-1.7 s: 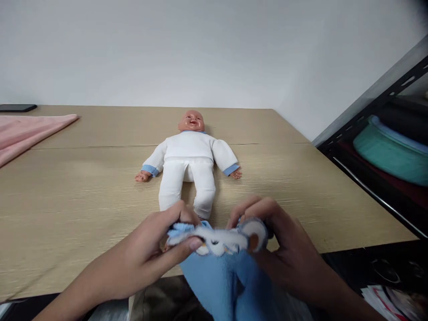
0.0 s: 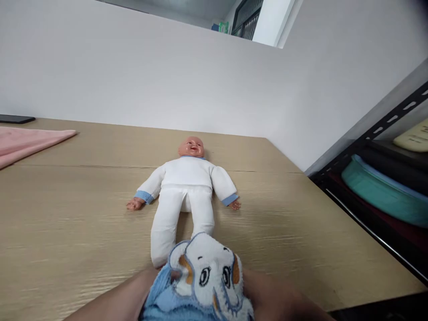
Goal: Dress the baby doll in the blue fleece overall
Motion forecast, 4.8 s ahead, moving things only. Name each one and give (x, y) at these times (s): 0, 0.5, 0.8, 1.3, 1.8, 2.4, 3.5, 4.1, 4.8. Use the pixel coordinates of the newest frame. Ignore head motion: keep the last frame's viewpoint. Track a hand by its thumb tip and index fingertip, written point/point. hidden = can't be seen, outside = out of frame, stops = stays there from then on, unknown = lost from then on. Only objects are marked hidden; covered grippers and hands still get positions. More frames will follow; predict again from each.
blue fleece overall: (197, 290) (181, 299) (174, 303) (160, 312) (165, 302) (176, 283) (192, 266) (200, 253) (201, 260)

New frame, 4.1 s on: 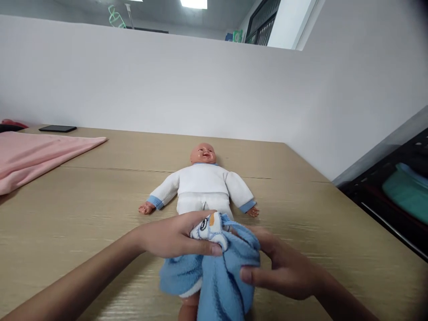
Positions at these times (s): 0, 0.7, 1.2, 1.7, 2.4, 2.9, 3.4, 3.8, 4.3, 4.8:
blue fleece overall: (215, 263) (217, 271) (221, 265) (226, 277) (235, 273) (244, 293) (244, 297) (232, 274) (226, 274) (226, 262)
left hand: (222, 255)/(230, 239) (212, 271)/(219, 259) (218, 302)/(226, 272) (217, 279)/(226, 262) (219, 266)/(232, 250) (219, 272)/(231, 250) (232, 290)/(235, 249) (222, 276)/(230, 247) (227, 283)/(229, 248) (233, 276)/(229, 262)
right hand: (238, 276)/(228, 260) (235, 272)/(216, 263) (231, 286)/(218, 259) (223, 291)/(218, 260) (246, 285)/(238, 257) (256, 306)/(255, 280) (258, 309)/(273, 316) (246, 279)/(251, 272) (243, 291)/(250, 261) (251, 270)/(250, 253)

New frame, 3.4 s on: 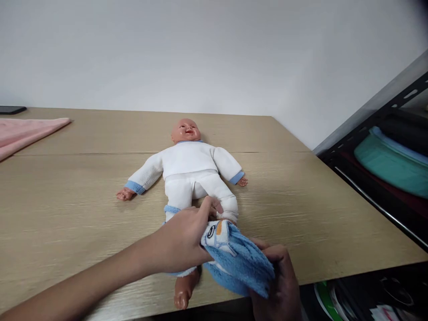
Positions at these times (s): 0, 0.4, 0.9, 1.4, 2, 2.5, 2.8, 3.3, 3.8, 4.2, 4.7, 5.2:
blue fleece overall: (231, 256) (220, 239) (213, 240) (214, 230) (206, 224) (200, 222) (200, 208) (195, 194) (195, 192) (197, 193) (202, 189) (206, 192)
baby doll in white top: (192, 174) (191, 173) (190, 173) (190, 173) (188, 170) (188, 170) (192, 171) (191, 170) (192, 169) (193, 167) (199, 166) (201, 171)
left hand: (220, 252)/(222, 218) (210, 242)/(217, 217) (214, 248)/(216, 218) (220, 242)/(216, 230) (172, 232)/(167, 223) (169, 209)/(166, 206) (168, 184)/(168, 186) (174, 165)/(168, 171) (166, 180)/(170, 179) (168, 192)/(177, 177) (172, 180)/(173, 180) (165, 169)/(175, 168)
right hand: (243, 263)/(256, 266) (233, 242)/(237, 235) (230, 251)/(236, 227) (237, 233)/(237, 220) (229, 183)/(227, 189) (219, 196)/(220, 192) (218, 169)/(218, 175) (209, 160)/(211, 163) (219, 173)/(216, 176) (223, 185)/(213, 173) (222, 167)/(209, 176) (235, 171)/(237, 178)

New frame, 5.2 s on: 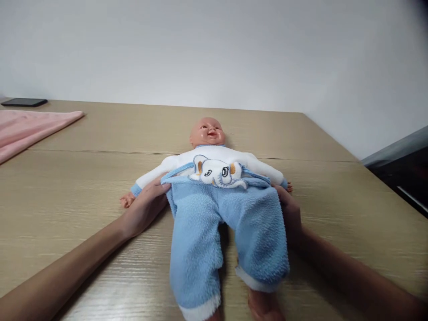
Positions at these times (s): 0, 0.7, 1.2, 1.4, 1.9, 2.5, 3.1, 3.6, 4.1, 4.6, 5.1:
blue fleece overall: (222, 216) (219, 217) (220, 214) (219, 213) (217, 214) (195, 211) (162, 201) (175, 215) (189, 213) (205, 210) (214, 208)
baby doll in white top: (217, 187) (216, 189) (215, 184) (215, 183) (213, 183) (203, 182) (207, 178) (202, 184) (200, 182) (208, 182) (213, 180)
left hand: (172, 182)/(184, 180) (181, 172)/(174, 180) (179, 178)/(179, 181) (180, 179)/(181, 176) (175, 169)/(176, 175) (171, 161)/(172, 169) (153, 164)/(162, 168) (163, 203)/(165, 200) (156, 148)/(163, 155) (171, 146)/(172, 151) (189, 148)/(189, 155)
right hand: (262, 189)/(263, 198) (252, 159)/(247, 167) (249, 165)/(242, 164) (244, 164)/(238, 164) (248, 163)/(238, 166) (221, 152)/(222, 150) (162, 167)/(157, 169) (178, 149)/(163, 144) (177, 162)/(168, 163) (184, 153)/(185, 159) (197, 149)/(202, 152)

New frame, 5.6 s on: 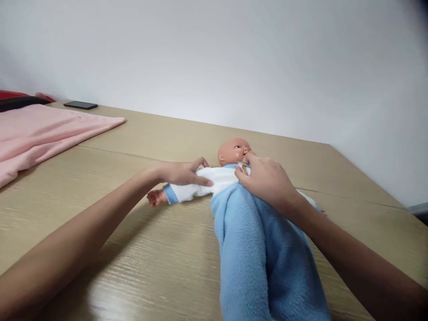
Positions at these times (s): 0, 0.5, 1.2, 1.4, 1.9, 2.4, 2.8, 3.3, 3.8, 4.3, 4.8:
blue fleece overall: (261, 239) (263, 239) (268, 243) (257, 244) (261, 243) (263, 242) (255, 243) (255, 242) (244, 245) stops
baby doll in white top: (249, 203) (251, 201) (243, 204) (240, 204) (247, 204) (252, 204) (245, 204) (244, 203) (240, 204) (235, 204) (235, 205)
left hand: (213, 187)/(209, 174) (215, 186)/(214, 176) (246, 174)/(249, 163) (289, 205)/(284, 195) (311, 203)/(309, 203) (310, 181)/(299, 179) (283, 181)/(279, 181) (276, 176)/(272, 174) (267, 178)/(272, 178) (254, 173)/(262, 171) (273, 178)/(263, 183)
right hand: (239, 167)/(242, 165) (261, 179)/(262, 190) (300, 221)/(298, 196) (307, 217)/(304, 197) (293, 194)/(312, 186) (305, 193)/(293, 186) (290, 188)/(290, 191) unknown

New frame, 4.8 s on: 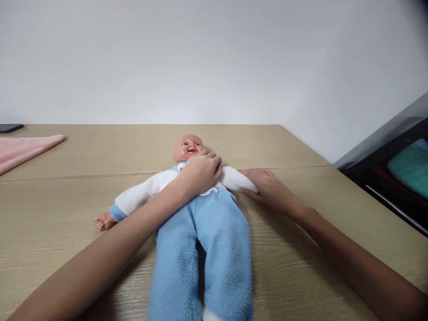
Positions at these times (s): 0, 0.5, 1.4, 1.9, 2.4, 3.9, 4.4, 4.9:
blue fleece overall: (200, 236) (200, 236) (205, 237) (205, 239) (203, 240) (199, 241) (163, 240) (104, 239)
baby doll in white top: (197, 200) (197, 202) (197, 202) (197, 202) (198, 203) (195, 190) (171, 187) (138, 186)
left hand: (222, 166)/(217, 172) (199, 168)/(203, 168) (166, 199)/(165, 210) (163, 192)/(162, 201) (158, 203)/(158, 197) (164, 149)/(172, 147) (139, 161)/(151, 158) (120, 159)/(124, 168)
right hand: (239, 190)/(237, 175) (230, 201)/(230, 199) (226, 190)/(226, 195) (225, 186)/(228, 194) (239, 187)/(241, 172) (231, 203)/(228, 193) (193, 215)/(196, 190) (152, 203)/(163, 200)

